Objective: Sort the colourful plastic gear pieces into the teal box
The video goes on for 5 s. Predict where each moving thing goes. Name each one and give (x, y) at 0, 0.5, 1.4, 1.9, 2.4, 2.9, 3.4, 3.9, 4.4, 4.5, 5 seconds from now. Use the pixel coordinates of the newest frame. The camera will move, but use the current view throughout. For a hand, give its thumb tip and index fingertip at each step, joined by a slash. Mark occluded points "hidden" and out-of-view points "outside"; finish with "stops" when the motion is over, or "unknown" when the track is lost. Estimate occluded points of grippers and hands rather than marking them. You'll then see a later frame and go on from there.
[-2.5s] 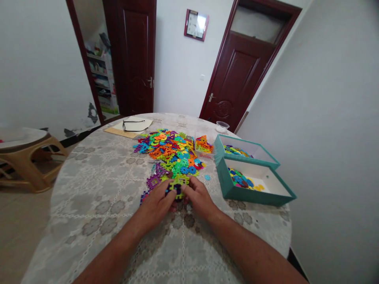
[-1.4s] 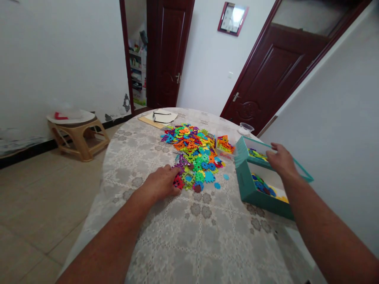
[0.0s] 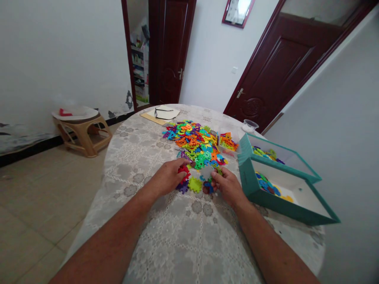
bunch of grey, lime and purple gears: (210, 173) (206, 175) (202, 175) (212, 175) (217, 172) (206, 178) (214, 173) (202, 178) (206, 179) (222, 170) (280, 151)
left hand: (184, 173)/(191, 164) (186, 174)/(195, 166) (189, 178)/(197, 166) (193, 182)/(202, 169) (193, 179)/(195, 182) (196, 175)/(197, 178) (174, 187)/(179, 188) (192, 180)/(193, 184) (198, 177)/(192, 181) (188, 171)/(186, 167) (179, 173)/(181, 163)
right hand: (211, 172)/(212, 174) (207, 176)/(210, 176) (213, 170)/(211, 174) (209, 176)/(209, 175) (213, 173)/(215, 173) (205, 180)/(204, 180) (212, 175)/(215, 168) (206, 181)/(207, 171) (202, 184)/(202, 174) (221, 173)/(221, 161) (274, 149)/(278, 147)

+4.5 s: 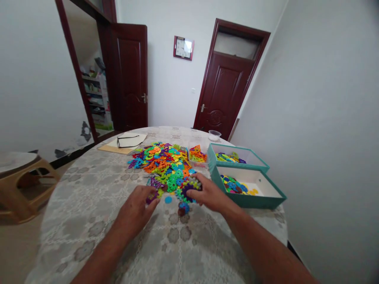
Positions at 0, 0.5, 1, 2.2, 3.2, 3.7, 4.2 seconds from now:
bunch of grey, lime and purple gears: (191, 188) (237, 154) hidden hidden hidden hidden hidden
light blue gear: hidden hidden hidden (190, 192) (193, 192) (190, 198) (232, 154)
left hand: (158, 200)/(157, 195) (150, 205)/(152, 192) (151, 204)/(152, 183) (176, 232)/(187, 216) (168, 215)/(173, 214) (175, 215)/(178, 207) (175, 213)/(180, 206)
right hand: (189, 192)/(189, 180) (232, 154)/(235, 151) (235, 153)/(238, 146) (234, 154)/(233, 153) (194, 195)/(194, 184) (193, 197)/(190, 191) (234, 156)/(231, 146)

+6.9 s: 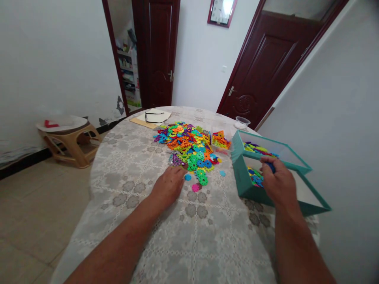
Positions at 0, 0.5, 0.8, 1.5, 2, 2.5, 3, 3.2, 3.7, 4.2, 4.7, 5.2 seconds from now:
bunch of green, blue and pink gears: hidden hidden hidden (196, 187) (196, 187) (199, 182) (200, 186) (202, 184) (203, 191) (215, 183) (268, 167) hidden
left hand: (181, 179)/(188, 174) (185, 187)/(188, 188) (185, 189)/(189, 183) (190, 191)/(194, 188) (193, 192)/(195, 188) (191, 193)/(198, 188) (194, 192)/(198, 179) (196, 188)/(199, 184) (198, 191)/(206, 190) (197, 184)/(201, 188) (197, 194)/(200, 189) (199, 195)/(201, 193)
right hand: (263, 164)/(260, 159) (226, 178)/(218, 167) (224, 178)/(218, 174) (220, 182)/(217, 178) (219, 183)/(218, 181) (207, 183)/(205, 176) (204, 188)/(203, 187) (202, 187)/(202, 184) (203, 178)/(197, 185) (211, 182)/(211, 180) (262, 165)/(262, 162) (244, 169)/(240, 167)

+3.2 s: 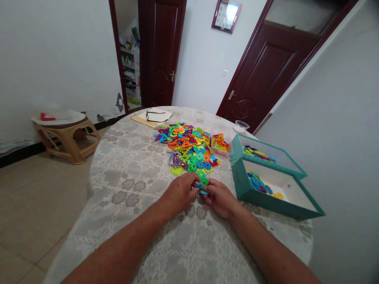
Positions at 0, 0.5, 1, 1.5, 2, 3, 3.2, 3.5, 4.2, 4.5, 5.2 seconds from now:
bunch of green, blue and pink gears: (202, 185) (203, 192) (216, 184) (267, 171) hidden hidden hidden hidden hidden hidden hidden
purple plastic piece: hidden hidden hidden hidden (177, 162) (177, 162) (179, 164) (179, 166) (187, 183) (192, 183) (200, 179)
grey and lime gear pair: hidden hidden hidden hidden hidden hidden hidden hidden (185, 191) (187, 194) (182, 176)
left hand: (196, 189)/(200, 184) (198, 192)/(206, 191) (198, 185)/(202, 189) (197, 195)/(200, 190) (198, 196)/(200, 194) (171, 173)/(174, 158) (176, 173)/(177, 157) (176, 172)/(177, 157) (181, 188)/(192, 170) (184, 189)/(198, 172) (177, 177)/(183, 164)
right hand: (202, 188)/(202, 185) (203, 179)/(197, 186) (213, 183)/(212, 182) (262, 168)/(261, 166) (244, 171)/(240, 169) (201, 201)/(201, 200) (202, 202)/(202, 203) (254, 169)/(250, 166) (200, 193)/(195, 185) (196, 196)/(193, 194) (205, 188)/(201, 187)

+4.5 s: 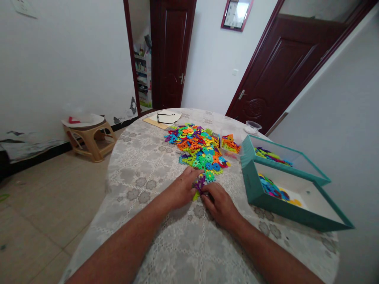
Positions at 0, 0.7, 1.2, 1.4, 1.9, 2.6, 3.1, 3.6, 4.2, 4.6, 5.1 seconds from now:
purple plastic piece: (201, 183) (208, 180) (226, 142) hidden hidden hidden hidden hidden hidden hidden hidden
grey and lime gear pair: (196, 194) (191, 176) (189, 174) (190, 172) (195, 175) (223, 168) hidden hidden hidden hidden hidden
bunch of green gears: hidden hidden hidden hidden hidden hidden hidden hidden (196, 182) (213, 173) (220, 181)
left hand: (193, 189)/(207, 172) (186, 177)/(192, 164) (186, 174)/(189, 161) (187, 173)/(189, 160) (191, 168)/(191, 165) (199, 174)/(199, 174) (188, 172)/(191, 169) (187, 177)/(191, 169) (190, 186)/(193, 180) (195, 192)/(197, 181) (200, 196)/(198, 188)
right hand: (204, 196)/(201, 194) (214, 189)/(210, 188) (224, 147)/(223, 141) (204, 166)/(203, 163) (201, 182)/(199, 171) (224, 171)/(218, 164) (271, 144)/(274, 136) (202, 167)/(207, 156) (200, 181)/(197, 181) (214, 176)/(214, 168) (221, 181)/(217, 177)

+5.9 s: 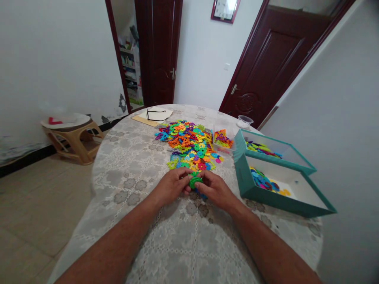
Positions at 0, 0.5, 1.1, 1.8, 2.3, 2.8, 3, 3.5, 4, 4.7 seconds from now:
bunch of green gears: (195, 181) (233, 158) (247, 169) (264, 183) (264, 183) (264, 183) (264, 183) (264, 183) hidden hidden
stack of blue gears: (202, 189) (202, 189) (202, 189) (200, 186) (200, 185) (196, 184) (197, 184) (236, 163) (256, 173) (260, 178)
left hand: (194, 177)/(197, 176) (195, 185)/(201, 180) (194, 191)/(199, 184) (194, 193)/(195, 188) (193, 192)/(193, 186) (191, 190)/(194, 182) (190, 189)/(198, 179) (177, 171)/(181, 166) (182, 178)/(184, 169) (186, 190)/(186, 189)
right hand: (196, 184)/(197, 183) (228, 163)/(229, 158) (243, 165)/(240, 161) (204, 192)/(205, 186) (202, 192)/(206, 188) (196, 191)/(196, 182) (195, 189)/(194, 184) (234, 163)/(234, 154) (267, 165)/(265, 157) (204, 186)/(203, 182)

